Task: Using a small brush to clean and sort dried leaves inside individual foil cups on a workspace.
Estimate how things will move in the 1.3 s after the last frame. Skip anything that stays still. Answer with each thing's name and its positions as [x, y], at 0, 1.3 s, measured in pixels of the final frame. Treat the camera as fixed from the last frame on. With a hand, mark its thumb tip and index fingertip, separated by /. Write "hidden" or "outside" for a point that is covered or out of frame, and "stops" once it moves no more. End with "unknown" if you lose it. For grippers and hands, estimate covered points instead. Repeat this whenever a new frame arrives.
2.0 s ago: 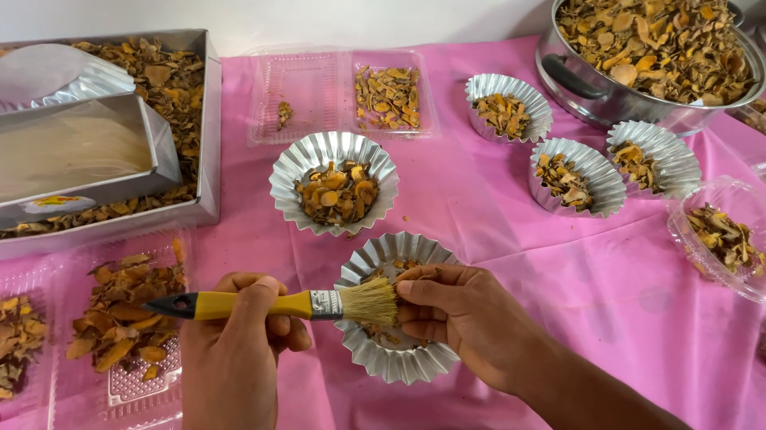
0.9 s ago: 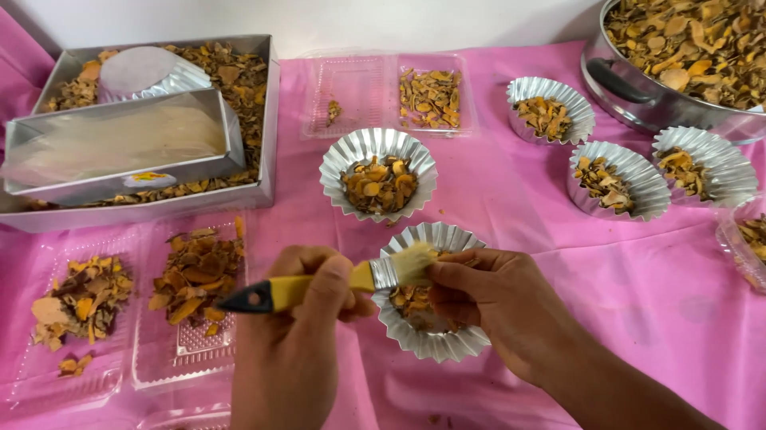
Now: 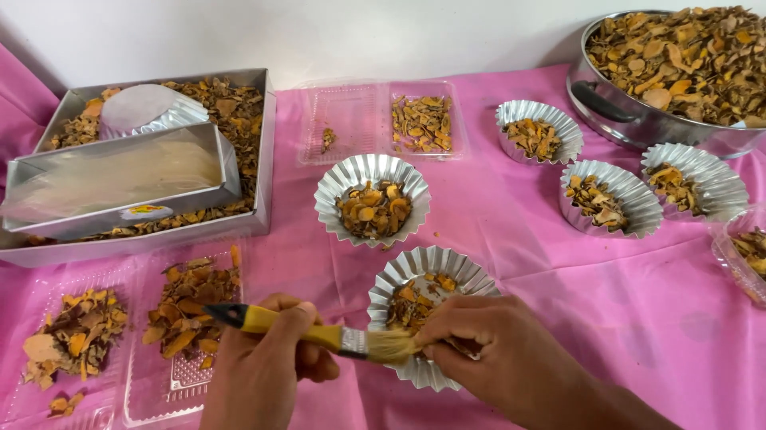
dried orange-brown slice: [420, 345] [424, 283]
left hand: [302, 307]/[318, 341] [306, 307]/[319, 325]
right hand: [424, 347]/[410, 345] [429, 289]/[421, 289]

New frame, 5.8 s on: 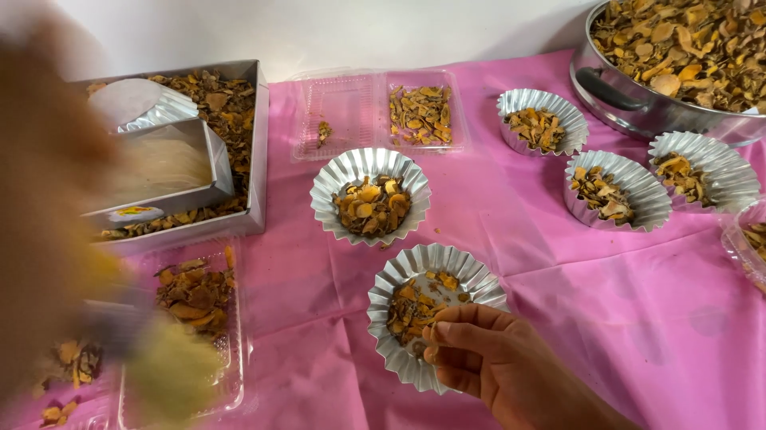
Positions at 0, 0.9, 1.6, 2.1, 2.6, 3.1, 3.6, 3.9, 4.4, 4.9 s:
yellow-handled paintbrush: [90, 299] [338, 322] [339, 324] [331, 322] [319, 320] [332, 326] [311, 323] [327, 335] [325, 333] [332, 339]
dried orange-brown slice: [429, 331] [437, 341] hidden hidden [441, 333] [437, 325] [433, 317] [415, 247] hidden hidden
left hand: [156, 135]/[168, 209] [339, 272]/[352, 327] [339, 282]/[355, 322] [327, 275]/[351, 319] [290, 267]/[318, 306] [295, 274]/[333, 314] [297, 279]/[327, 320] [312, 283]/[342, 327] [319, 283]/[348, 330] [316, 287]/[346, 334]
right hand: [438, 326]/[444, 319] [436, 341]/[432, 332] [439, 338]/[435, 325] [440, 350]/[429, 322] [447, 341]/[441, 322] [435, 339]/[428, 339] [439, 326]/[431, 324] [433, 321]/[426, 313] [443, 357]/[427, 330] [456, 356]/[430, 340]

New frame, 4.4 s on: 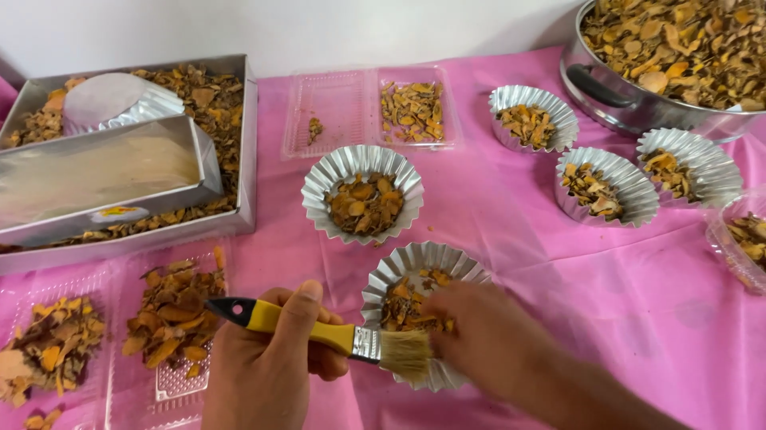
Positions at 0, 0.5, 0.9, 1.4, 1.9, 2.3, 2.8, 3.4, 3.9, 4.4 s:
yellow-handled paintbrush: [321, 333] [328, 339] [325, 338] [329, 333] [320, 328] [320, 312] [327, 329] [324, 331] stops
dried orange-brown slice: hidden hidden hidden [424, 317] [424, 324] [425, 330] [407, 234] hidden hidden hidden
left hand: [314, 283]/[344, 330] [311, 287]/[342, 334] [311, 289]/[341, 335] [318, 285]/[345, 333] [299, 276]/[334, 325] [310, 275]/[341, 317] [317, 281]/[343, 327] [315, 283]/[340, 329] stops
right hand: [439, 354]/[422, 328] [451, 354]/[425, 338] [460, 346]/[441, 343] [429, 322]/[428, 314] [430, 329]/[422, 321] [422, 341]/[414, 332] [400, 287]/[397, 266] [429, 335]/[410, 264] [448, 348]/[397, 311] [440, 345]/[405, 332]

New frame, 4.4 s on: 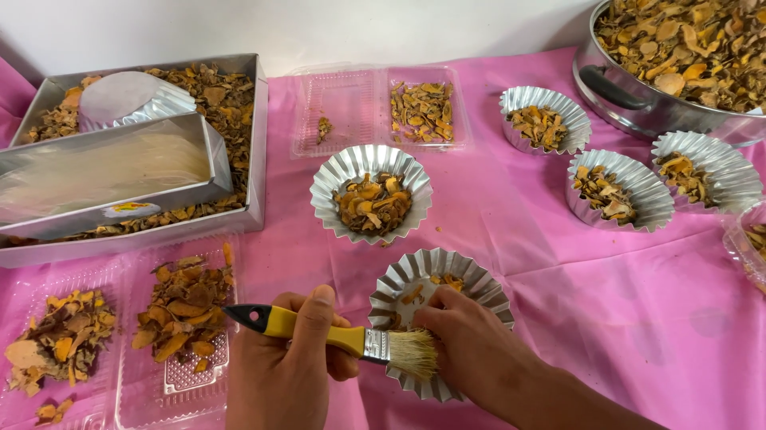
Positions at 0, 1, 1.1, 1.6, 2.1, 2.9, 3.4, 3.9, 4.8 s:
yellow-handled paintbrush: [333, 336] [328, 318] [339, 322] [320, 320] [331, 320] [327, 331] [336, 335] [324, 327] [329, 335]
pinch of dried orange-brown slices: hidden [437, 309] [440, 310] [436, 309] [441, 312] [433, 308] [403, 201] hidden hidden
left hand: [322, 287]/[346, 333] [314, 280]/[342, 312] [322, 281]/[348, 315] [309, 281]/[342, 323] [305, 274]/[335, 314] [303, 284]/[330, 333] [303, 289]/[332, 335] [306, 282]/[332, 327] [309, 291]/[339, 334]
right hand: [448, 347]/[412, 333] [439, 318]/[434, 309] [443, 317]/[439, 308] [439, 314]/[438, 309] [439, 317]/[433, 311] [436, 311]/[432, 305] [398, 242]/[390, 229] [448, 337]/[422, 306] [445, 357]/[433, 353]

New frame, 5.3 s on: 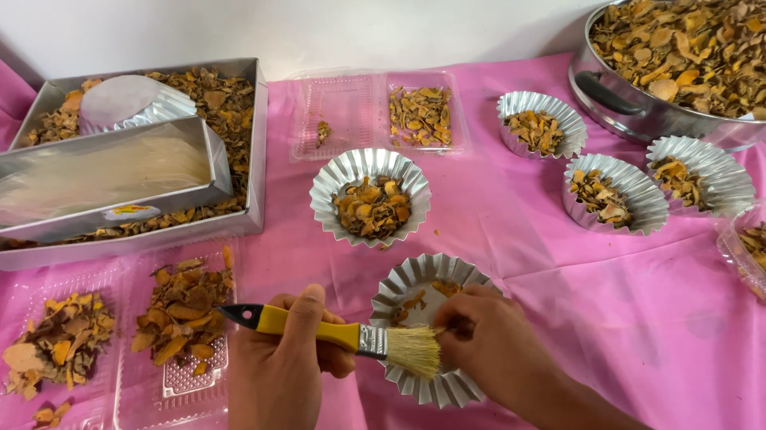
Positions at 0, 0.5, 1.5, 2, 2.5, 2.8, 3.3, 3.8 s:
yellow-handled paintbrush: [329, 334] [329, 325] [335, 324] [345, 333] [344, 331] [345, 336] [342, 334] [337, 333]
pinch of dried orange-brown slices: hidden [443, 313] [430, 258] hidden hidden hidden hidden hidden
left hand: [313, 289]/[339, 331] [304, 289]/[333, 317] [314, 279]/[340, 317] [323, 281]/[349, 322] [327, 284]/[353, 326] [326, 287]/[353, 331] [326, 290]/[352, 332] [332, 294]/[353, 331]
right hand: [439, 333]/[435, 323] [442, 306]/[433, 298] [430, 269]/[422, 261] [396, 220]/[385, 204] [437, 327]/[415, 299] [441, 347]/[410, 319] [427, 371]/[400, 301] [426, 377]/[400, 329]

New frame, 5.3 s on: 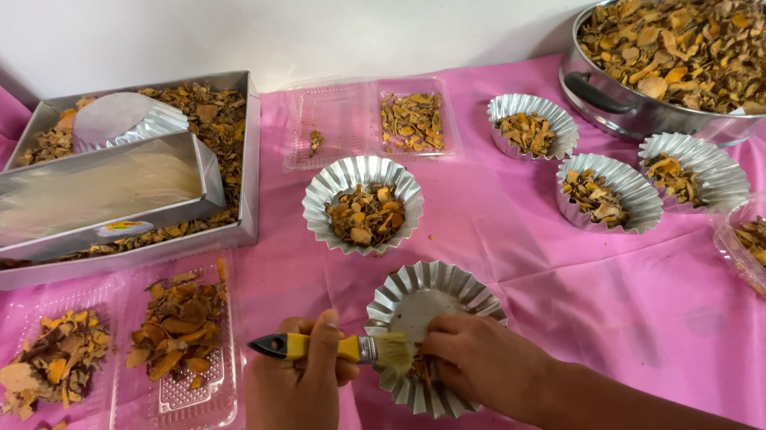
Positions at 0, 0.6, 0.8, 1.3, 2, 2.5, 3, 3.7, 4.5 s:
yellow-handled paintbrush: [332, 348] [331, 334] [312, 323] [326, 351] [338, 353] [326, 352] [329, 342] [327, 341] [321, 330]
pinch of dried orange-brown slices: [424, 365] [429, 297] [436, 309] [446, 320] [371, 198] hidden hidden hidden hidden
left hand: [326, 313]/[341, 337] [311, 292]/[339, 328] [300, 290]/[334, 318] [303, 306]/[336, 341] [322, 313]/[346, 345] [317, 310]/[341, 344] [325, 311]/[339, 334] [322, 311]/[338, 336] [304, 297]/[336, 322]
right hand: [431, 355]/[424, 350] [427, 303]/[424, 296] [435, 307]/[430, 297] [450, 318]/[444, 310] [372, 181]/[372, 179] [428, 315]/[410, 274] [433, 392]/[408, 330] [440, 368]/[402, 370] [432, 322]/[431, 316]

